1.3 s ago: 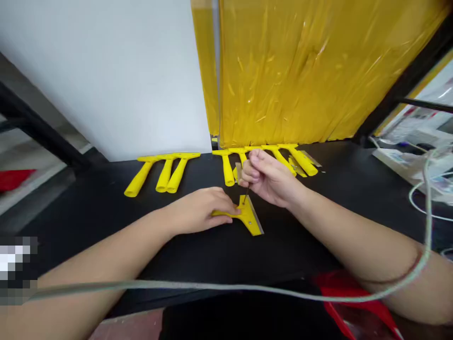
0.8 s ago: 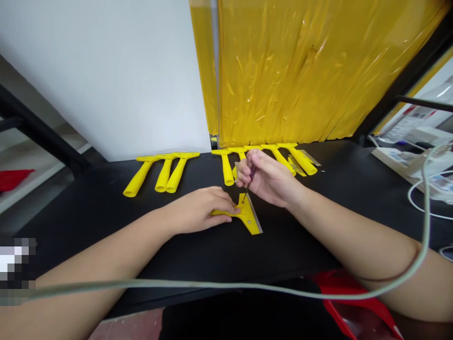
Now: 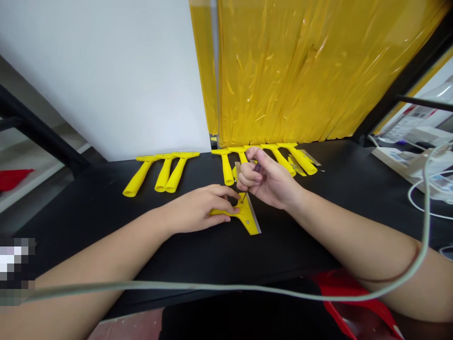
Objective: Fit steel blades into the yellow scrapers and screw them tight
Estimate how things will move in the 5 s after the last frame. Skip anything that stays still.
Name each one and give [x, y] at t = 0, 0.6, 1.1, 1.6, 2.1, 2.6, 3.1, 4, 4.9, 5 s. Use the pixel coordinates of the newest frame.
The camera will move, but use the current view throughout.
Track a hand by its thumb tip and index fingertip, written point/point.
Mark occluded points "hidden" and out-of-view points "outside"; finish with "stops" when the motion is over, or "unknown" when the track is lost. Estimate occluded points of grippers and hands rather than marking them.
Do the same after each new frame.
small screwdriver: [249, 184] [245, 180] [251, 186] [246, 195] [246, 194] [247, 202] [247, 197] [247, 194] [248, 193] [247, 199]
right hand: [252, 150]/[251, 163] [245, 157]/[247, 166] [253, 157]/[253, 173] [244, 177]/[250, 185] [245, 179]/[249, 186] [247, 201]/[245, 201] [248, 183]/[249, 186] [247, 175]/[246, 184] [249, 171]/[247, 183] [249, 171]/[251, 192]

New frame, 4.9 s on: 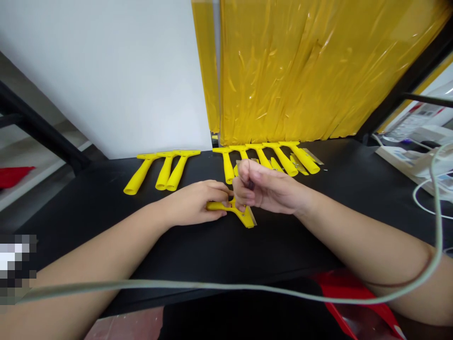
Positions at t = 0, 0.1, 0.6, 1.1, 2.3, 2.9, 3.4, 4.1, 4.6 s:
yellow scraper handle: [235, 208] [235, 208] [234, 208] [234, 207] [236, 209] [236, 208] [236, 208] [231, 201] [231, 194]
small screwdriver: [248, 192] [247, 198] [251, 189] [250, 174] [246, 176] [246, 178] [252, 177] [261, 173] [259, 184]
left hand: [225, 213]/[234, 212] [225, 213]/[234, 213] [224, 213]/[233, 214] [228, 213]/[231, 216] [228, 214]/[232, 215] [228, 214]/[231, 216] [228, 215]/[231, 216] [217, 206]/[224, 206] [220, 199]/[235, 184]
right hand: [249, 169]/[247, 182] [249, 169]/[252, 191] [246, 167]/[255, 199] [254, 145]/[256, 162] [247, 154]/[250, 166] [249, 155]/[242, 174] [251, 147]/[244, 173] [240, 182]/[246, 179] [247, 201]/[244, 195]

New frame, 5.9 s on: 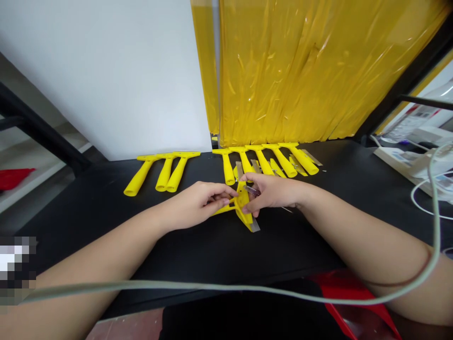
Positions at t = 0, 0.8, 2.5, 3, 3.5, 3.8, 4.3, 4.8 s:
yellow scraper handle: [234, 204] [237, 187] [243, 173] [243, 171] [247, 155] [246, 157] [244, 155] [240, 162]
small screwdriver: [283, 207] [290, 181] [293, 177] [294, 176] [295, 174] [294, 174] [290, 174] [288, 177]
steel blade with yellow clamp plate: [250, 221] [247, 213] hidden [219, 178] stops
left hand: [230, 203]/[239, 199] [234, 208]/[242, 199] [210, 192]/[219, 184] [202, 172]/[207, 168] [204, 181]/[209, 177] [209, 181]/[207, 180] [203, 176]/[207, 173] [209, 172]/[209, 168]
right hand: [242, 215]/[238, 192] [261, 160]/[263, 161] [267, 151]/[270, 154] [269, 150]/[272, 153] [275, 140]/[278, 144] [273, 142]/[277, 146] [271, 141]/[274, 144] [268, 145]/[270, 149]

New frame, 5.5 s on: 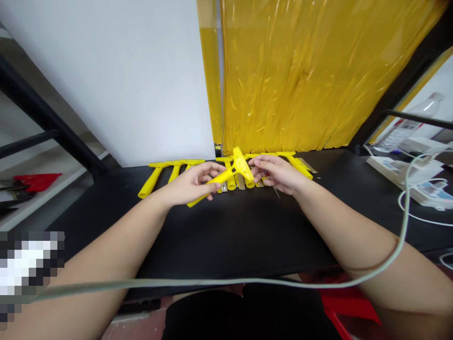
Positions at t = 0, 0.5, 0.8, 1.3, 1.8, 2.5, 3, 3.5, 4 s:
yellow scraper handle: [223, 177] [198, 164] [202, 166] [210, 167] [213, 169] [211, 172] stops
small screwdriver: [273, 189] hidden hidden hidden hidden hidden hidden [253, 176] [256, 174]
left hand: [222, 188]/[226, 172] [199, 177]/[202, 167] [204, 184]/[207, 175] [213, 179]/[213, 171] [216, 177]/[217, 170] [214, 185]/[218, 175] [216, 183]/[218, 174] [191, 174]/[187, 169] [191, 178]/[191, 170]
right hand: [249, 165]/[251, 167] [238, 192]/[231, 184] [237, 195]/[230, 188] [238, 194]/[230, 189] [238, 194]/[230, 189] [238, 194]/[230, 188] [238, 195]/[230, 189] [247, 183]/[241, 175] [250, 179]/[244, 175]

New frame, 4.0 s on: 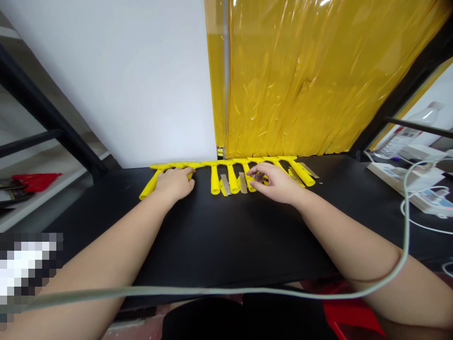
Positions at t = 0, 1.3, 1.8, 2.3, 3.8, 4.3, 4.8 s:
small screwdriver: [259, 178] [263, 183] [256, 187] [250, 187] [259, 185] stops
yellow scraper with blade: [190, 174] [251, 217] [250, 212] [248, 211] stops
left hand: [193, 180]/[193, 172] [233, 220]/[235, 218] stops
right hand: [253, 183]/[248, 178] [272, 147]/[272, 157] [256, 161]/[260, 170] [248, 176]/[255, 176] [257, 159]/[256, 175] [256, 162]/[254, 175] [255, 163]/[249, 174]

